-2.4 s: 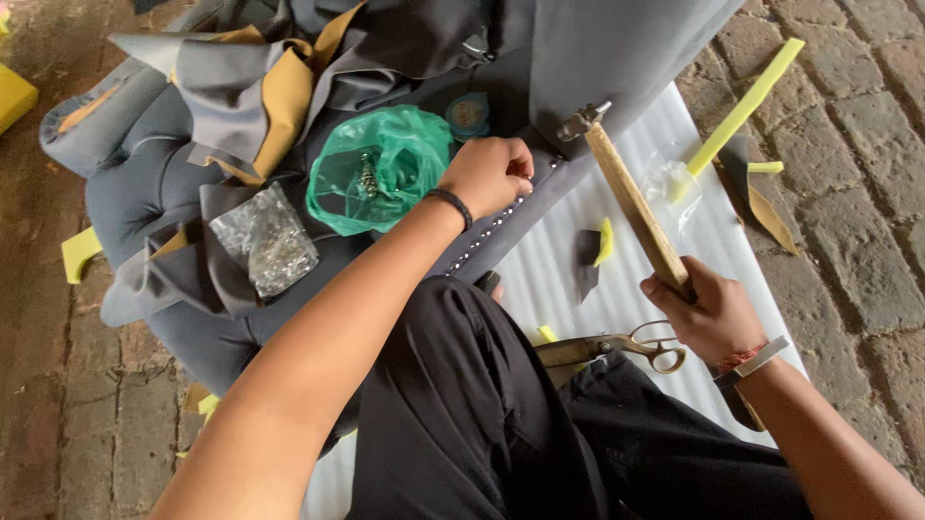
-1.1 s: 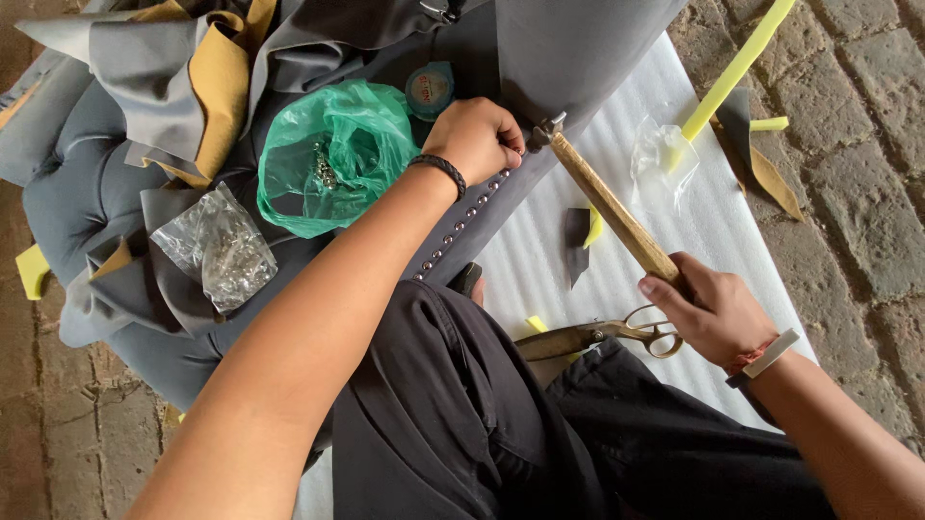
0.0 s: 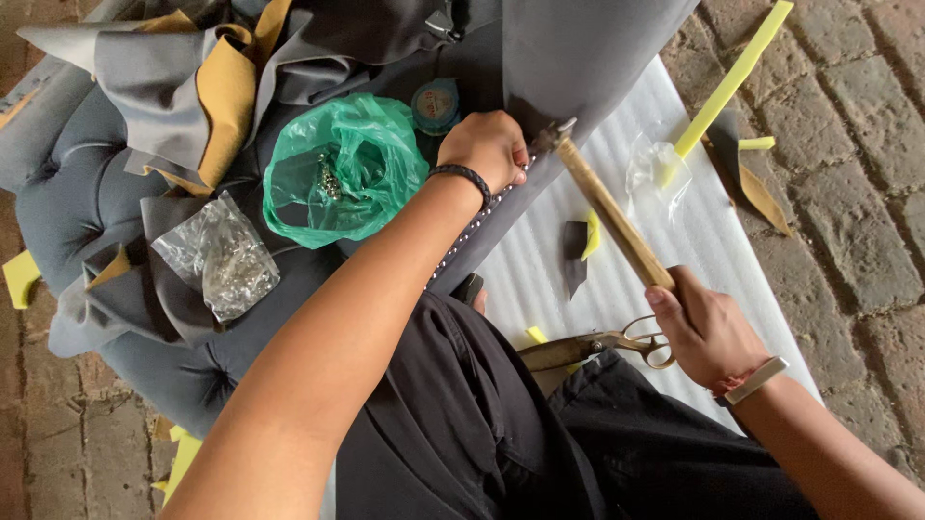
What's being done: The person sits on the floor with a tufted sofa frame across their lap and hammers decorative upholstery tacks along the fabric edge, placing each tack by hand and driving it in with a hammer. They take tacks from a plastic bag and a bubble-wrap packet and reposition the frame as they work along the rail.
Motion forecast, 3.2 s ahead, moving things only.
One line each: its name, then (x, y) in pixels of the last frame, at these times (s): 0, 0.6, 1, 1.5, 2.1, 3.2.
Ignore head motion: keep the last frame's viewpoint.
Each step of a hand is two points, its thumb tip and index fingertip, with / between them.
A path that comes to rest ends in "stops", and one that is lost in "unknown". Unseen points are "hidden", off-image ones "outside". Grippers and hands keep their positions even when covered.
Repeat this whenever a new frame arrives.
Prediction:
wooden-handled hammer: (624, 234) (606, 246) (619, 235) (616, 232) (632, 211) (440, 149)
left hand: (517, 178)/(518, 163) (513, 182)/(509, 148) (494, 184)/(502, 152) (483, 161)/(492, 143) (509, 125)/(490, 104) (480, 100)/(476, 88)
right hand: (645, 285)/(657, 302) (642, 291)/(654, 308) (641, 280)/(647, 295) (636, 287)/(658, 298) (653, 271)/(654, 290) (473, 195)/(487, 125)

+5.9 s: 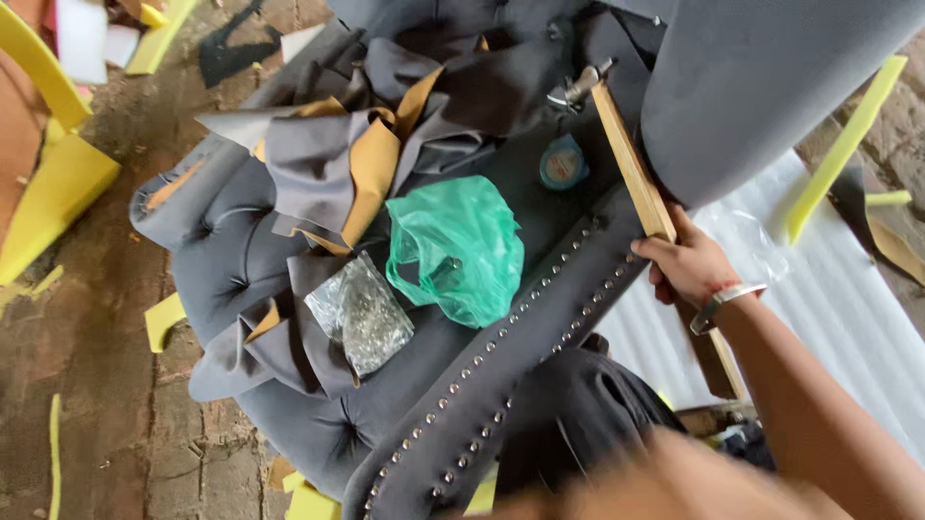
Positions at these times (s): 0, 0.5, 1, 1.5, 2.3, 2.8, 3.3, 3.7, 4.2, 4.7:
wooden-handled hammer: (645, 199) (654, 192) (657, 186) (659, 193) (787, 199) (770, 193) (788, 230) (803, 273) (740, 255) (698, 243)
left hand: outside (567, 137)/(572, 103) (448, 240)/(444, 239) (421, 242)/(420, 232) (697, 294)/(703, 284) (678, 236)/(676, 231) (643, 179)/(639, 174) (643, 177)/(642, 170) (633, 178)/(640, 164) (633, 176)/(621, 164)
right hand: (638, 247)/(661, 201) (645, 240)/(657, 200) (646, 236)/(651, 202) (647, 238)/(663, 196) (710, 293)/(701, 289) (714, 279)/(709, 283) (748, 307)/(740, 299) (814, 335)/(818, 317) (777, 335)/(776, 316) (725, 317)/(749, 301)

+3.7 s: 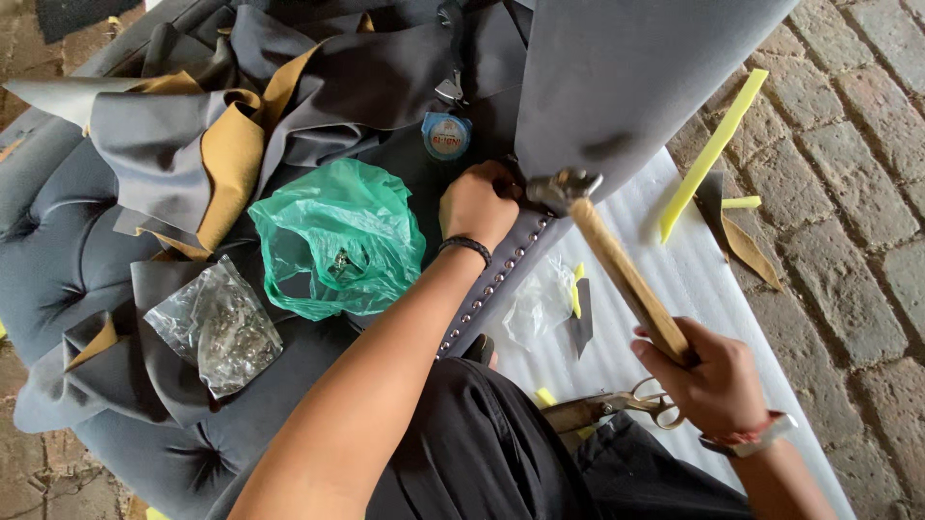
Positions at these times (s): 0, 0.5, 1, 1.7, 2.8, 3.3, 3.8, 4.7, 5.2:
wooden-handled hammer: (633, 289) (587, 269) (554, 256) (559, 264) (551, 268) (546, 267) (552, 272) (547, 265) (542, 263)
left hand: (509, 187)/(509, 180) (501, 188)/(509, 173) (501, 186)/(492, 171) (489, 186)/(495, 175) (505, 196)/(490, 167) (500, 195)/(489, 170) (495, 192)/(498, 173) (485, 189)/(495, 176) (481, 176)/(495, 176)
right hand: (638, 347)/(643, 329) (610, 347)/(613, 327) (570, 329)/(593, 313) (571, 344)/(592, 333) (566, 341)/(587, 314) (559, 342)/(579, 323) (564, 347)/(586, 337) (559, 344)/(583, 324) (560, 343)/(582, 329)

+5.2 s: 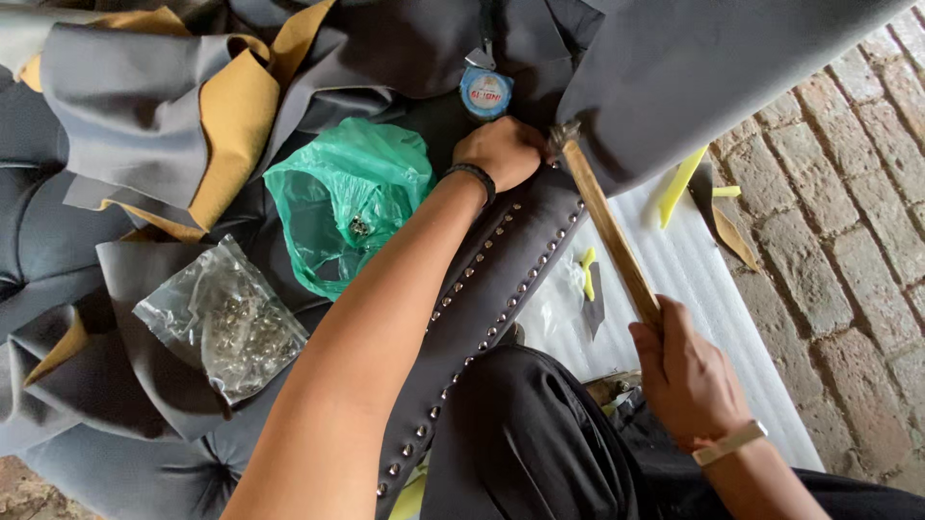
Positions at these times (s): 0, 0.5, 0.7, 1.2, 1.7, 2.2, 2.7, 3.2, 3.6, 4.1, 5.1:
wooden-handled hammer: (614, 243) (609, 249) (623, 242) (613, 246) (612, 254) (693, 305) (680, 276) (628, 248) (627, 245) (619, 244) (617, 247)
left hand: (541, 153)/(549, 155) (531, 156)/(549, 155) (531, 153)/(552, 161) (532, 154)/(552, 156) (531, 157)/(551, 155) (563, 169)/(557, 160) (565, 168)/(558, 158) (556, 167)/(557, 155) (534, 161)/(557, 154) (533, 153)/(555, 154) (528, 141)/(542, 133)
right hand: (642, 320)/(653, 307) (628, 324)/(642, 313) (642, 326)/(654, 313) (634, 322)/(644, 314) (630, 326)/(645, 318) (703, 327)/(721, 313) (699, 330)/(700, 314) (651, 312)/(657, 289) (646, 315)/(659, 292) (644, 317)/(646, 308) (647, 320)/(646, 322)

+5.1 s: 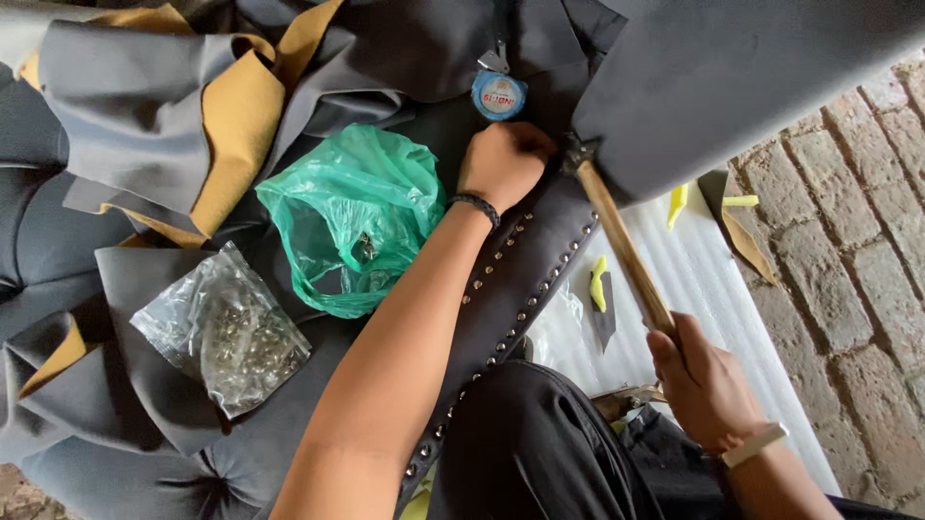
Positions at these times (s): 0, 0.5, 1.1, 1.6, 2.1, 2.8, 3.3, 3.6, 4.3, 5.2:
wooden-handled hammer: (630, 263) (687, 334) (677, 323) (685, 312) (678, 344) stops
green plastic bag: (351, 217) (351, 217) (351, 217) (351, 217) (398, 197) (391, 211) (360, 195) (327, 217) stops
silver upholstery tack: hidden hidden hidden hidden hidden hidden hidden hidden (604, 231) (583, 188)
left hand: (538, 150)/(552, 142) (576, 174)/(566, 165) (599, 256)/(609, 241) (195, 508)/(130, 459) (382, 260)/(377, 251) (374, 269)/(359, 266) (367, 269)/(364, 261) (325, 324)/(331, 312) (596, 232)/(603, 214) (578, 186)/(578, 175)
right hand: (660, 341)/(659, 342) (688, 355)/(705, 351) (685, 345)/(699, 328) (708, 353)/(716, 329) (672, 371)/(681, 347) (682, 345)/(687, 327) (604, 347)/(604, 328) (596, 359)/(589, 335) (621, 239)/(610, 235) (602, 193)/(590, 197)

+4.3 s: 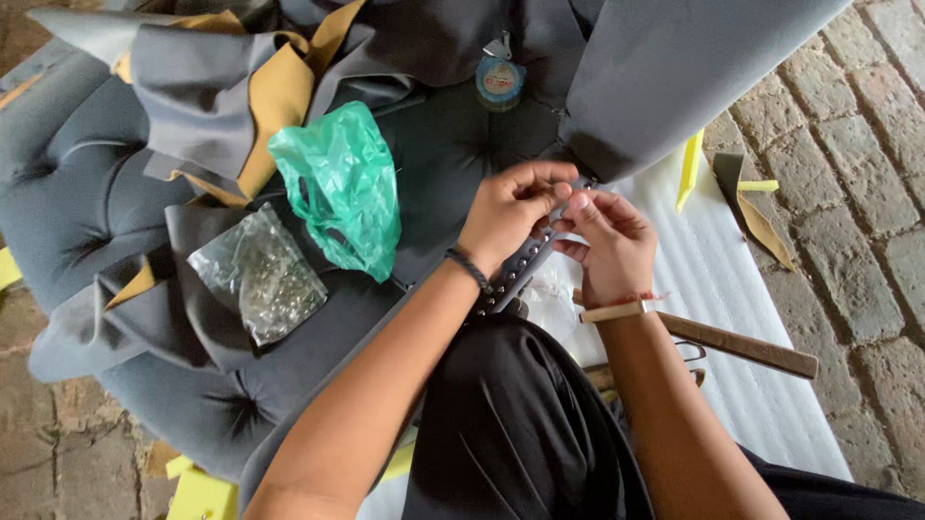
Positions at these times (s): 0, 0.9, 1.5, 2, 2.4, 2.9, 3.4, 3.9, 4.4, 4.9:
wooden-handled hammer: (672, 325) (672, 325) (672, 325) (695, 311) (684, 318) (645, 230) (623, 209) (620, 217) (612, 214) (627, 225)
silver upholstery tack: (569, 192) (563, 160) (565, 154) (566, 150) (568, 147) (563, 141) (563, 142) (562, 142) hidden hidden
left hand: (562, 194)/(569, 178) (559, 159)/(560, 149) (563, 149)/(559, 144) (563, 150)/(564, 142) (566, 152)/(562, 140) (559, 144)/(562, 137) (556, 151)/(561, 135) (551, 146)/(558, 136) (541, 131)/(557, 131) (542, 133)/(560, 135)
right hand: (581, 198)/(575, 196) (578, 164)/(570, 168) (675, 308)/(679, 299) (692, 328)/(712, 322) (719, 359)/(727, 331) (681, 301)/(679, 292) (654, 294)/(657, 281) (651, 296)/(654, 293) (646, 292)/(649, 287) (657, 304)/(659, 300)

